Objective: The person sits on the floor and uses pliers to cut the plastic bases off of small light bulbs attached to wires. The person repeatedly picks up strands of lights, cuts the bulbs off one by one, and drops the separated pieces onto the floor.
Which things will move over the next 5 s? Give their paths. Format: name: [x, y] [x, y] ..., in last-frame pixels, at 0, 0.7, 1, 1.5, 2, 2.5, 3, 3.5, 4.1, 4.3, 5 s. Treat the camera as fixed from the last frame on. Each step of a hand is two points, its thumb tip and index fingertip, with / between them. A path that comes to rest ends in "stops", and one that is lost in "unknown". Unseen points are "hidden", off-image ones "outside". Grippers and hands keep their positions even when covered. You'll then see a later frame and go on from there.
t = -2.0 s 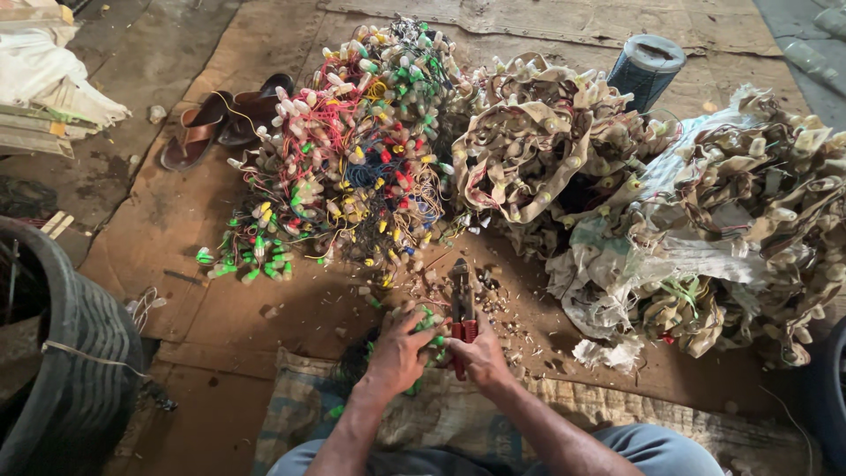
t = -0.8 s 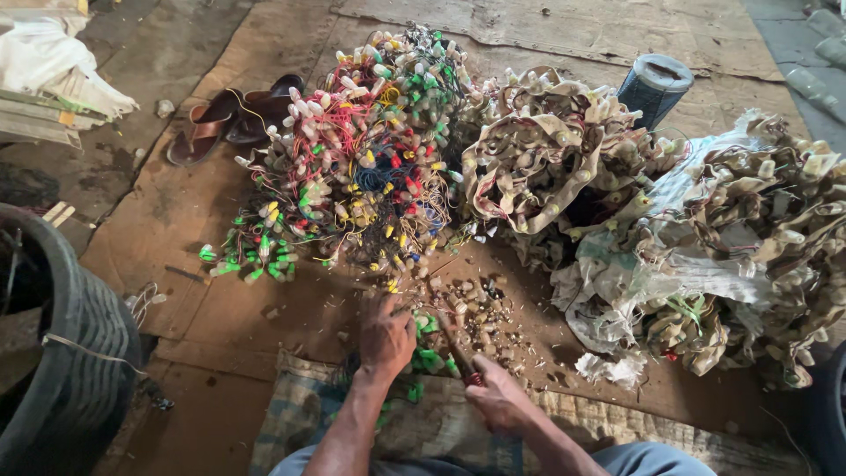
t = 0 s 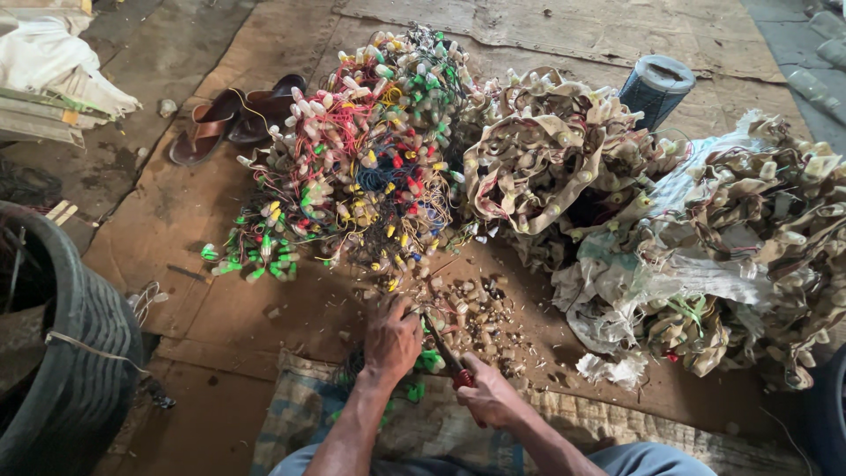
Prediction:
red-handled pliers: [453, 366] [456, 351] [475, 343] [476, 340] [467, 364] stops
left hand: [419, 323]/[415, 322] [418, 325]/[417, 321] [406, 307]/[405, 310] [424, 320]/[422, 315] [427, 334]/[429, 318] [430, 353]/[441, 330] [441, 345]/[443, 332] [440, 348]/[445, 332] [441, 345]/[442, 334] [441, 348]/[445, 331] [431, 327]/[428, 324]
right hand: [458, 390]/[463, 380] [451, 368]/[454, 377] [465, 356]/[470, 359] [471, 353]/[468, 349] [467, 345]/[468, 336] [463, 329]/[460, 343] [460, 347]/[450, 333] [467, 344]/[462, 336] [465, 340]/[463, 326] [458, 340]/[451, 339] [486, 366]/[486, 365]

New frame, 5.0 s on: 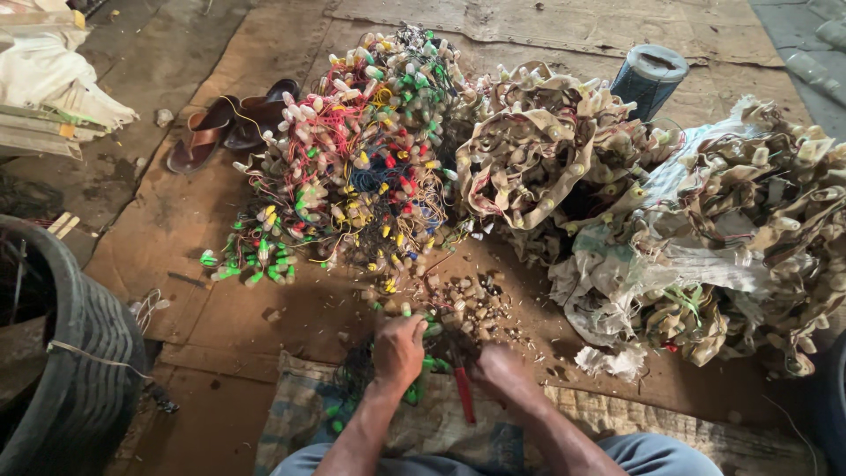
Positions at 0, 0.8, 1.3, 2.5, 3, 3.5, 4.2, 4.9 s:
red-handled pliers: [460, 368] [463, 341] [446, 342] [444, 353] [465, 339] [473, 326] [469, 338] [459, 354]
left hand: [424, 324]/[421, 322] [414, 316]/[411, 309] [403, 308]/[401, 301] [404, 311]/[405, 303] [403, 309]/[403, 302] [395, 306]/[392, 294] [367, 301]/[359, 288] [397, 307]/[389, 298]
right hand: [482, 362]/[482, 362] [463, 357]/[471, 368] [449, 364]/[444, 369] [442, 372]/[450, 371] [459, 348]/[460, 367] [467, 339]/[460, 341] [465, 351]/[468, 354] [461, 346]/[474, 326]

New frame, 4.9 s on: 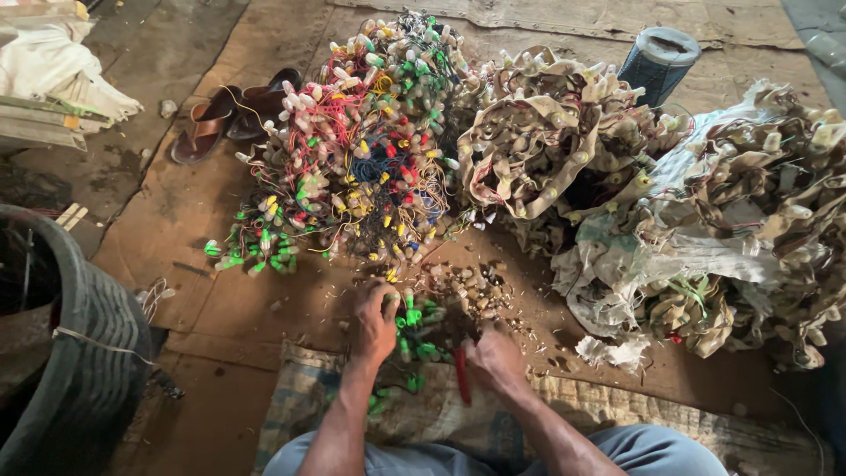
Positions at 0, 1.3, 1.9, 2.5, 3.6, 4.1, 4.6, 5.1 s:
red-handled pliers: [461, 346] [456, 348] [456, 348] [456, 348] [456, 348] [460, 336] [444, 343] [444, 344]
small bunch of green string lights: [410, 341] [419, 354] [418, 355] [419, 354] [415, 359] [413, 358] stops
left hand: [399, 300]/[391, 290] [433, 332]/[438, 319] [439, 334]/[441, 320] [429, 329]/[433, 321] [434, 324]/[431, 323] [413, 308]/[415, 312] [398, 301]/[404, 308] [397, 303]/[403, 309]
right hand: [464, 338]/[477, 319] [456, 326]/[450, 329] [456, 334]/[449, 324] [461, 326]/[461, 298] [470, 334]/[472, 334] [468, 353]/[474, 360] [468, 374]/[460, 359] [471, 373]/[458, 357]

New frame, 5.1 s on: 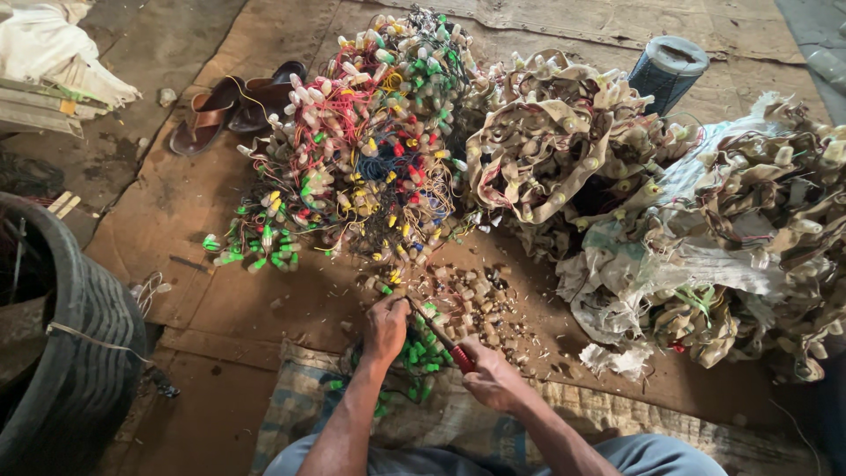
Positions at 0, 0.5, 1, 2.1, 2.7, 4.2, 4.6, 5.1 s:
red-handled pliers: [449, 345] [451, 342] [483, 318] [480, 377] stops
small bunch of green string lights: [414, 354] [416, 355] [416, 353] [431, 358] stops
left hand: [402, 302]/[407, 309] [404, 305]/[406, 313] [404, 294]/[405, 304] [429, 348]/[437, 334] [432, 349]/[433, 345] [439, 356]/[446, 328] [444, 354]/[447, 328] [440, 328]/[436, 325]
right hand: [475, 375]/[461, 359] [455, 363]/[456, 356] [476, 331]/[480, 340] [456, 341]/[450, 332] [456, 331]/[456, 334] [456, 337]/[449, 332] [459, 337]/[452, 328] [466, 340]/[466, 330]

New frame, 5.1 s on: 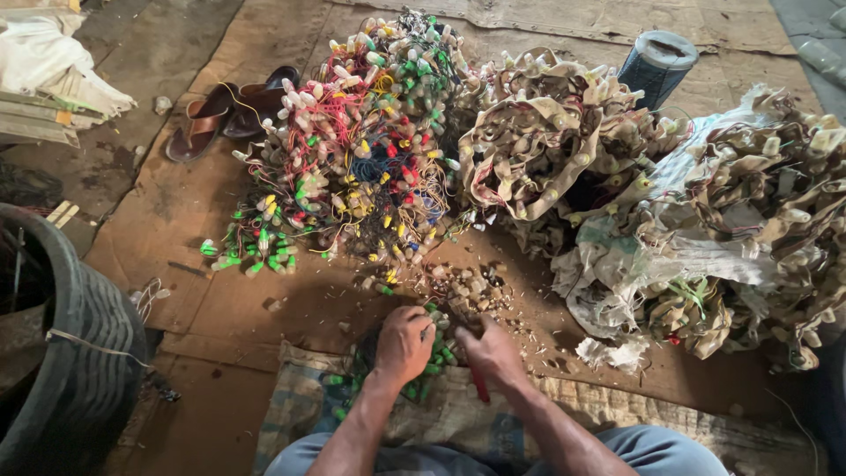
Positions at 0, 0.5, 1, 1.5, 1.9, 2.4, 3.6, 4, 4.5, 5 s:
red-handled pliers: [475, 373] [471, 345] [458, 340] [456, 347] [457, 346] [476, 324] [480, 377] stops
left hand: [433, 327]/[430, 324] [421, 320]/[420, 320] [405, 317]/[411, 313] [406, 319]/[409, 320] [407, 318]/[410, 320] [420, 314]/[412, 312] [435, 348]/[434, 340] [437, 342]/[435, 339] [430, 345]/[430, 341] [437, 346]/[440, 323]
right hand: [460, 338]/[460, 328] [469, 355]/[480, 358] [475, 368]/[470, 366] [474, 367]/[469, 369] [460, 352]/[466, 358] [472, 338]/[478, 347] [457, 336]/[452, 334] [465, 344]/[453, 328] [457, 329]/[459, 330] [453, 333]/[447, 333]

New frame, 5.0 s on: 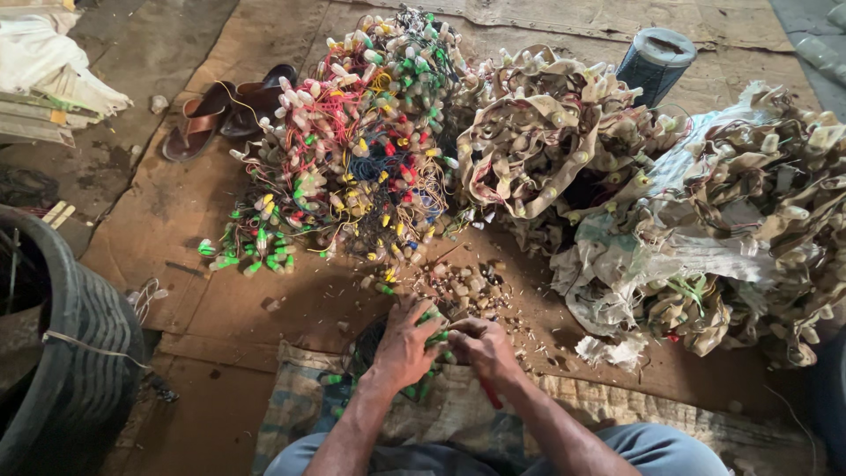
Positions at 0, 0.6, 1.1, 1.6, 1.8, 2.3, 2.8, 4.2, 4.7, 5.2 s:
red-handled pliers: [481, 379] [481, 379] [468, 353] [461, 352] [467, 356] [469, 365] [473, 367] [480, 369] [478, 371] [470, 357]
left hand: [437, 347]/[439, 325] [435, 337]/[438, 328] [433, 326]/[431, 312] [419, 336]/[414, 337] [425, 326]/[420, 323] [427, 324]/[423, 324] [425, 329]/[422, 327] [424, 330]/[424, 325] [421, 338]/[419, 338] [420, 326]/[421, 325]
right hand: [453, 334]/[447, 335] [462, 325]/[463, 321] [466, 356]/[476, 364] [461, 372]/[461, 355] [474, 388]/[470, 367] [488, 395]/[476, 374] [495, 394]/[479, 377] [502, 400]/[491, 388] [498, 396]/[485, 378] [467, 360]/[470, 380]

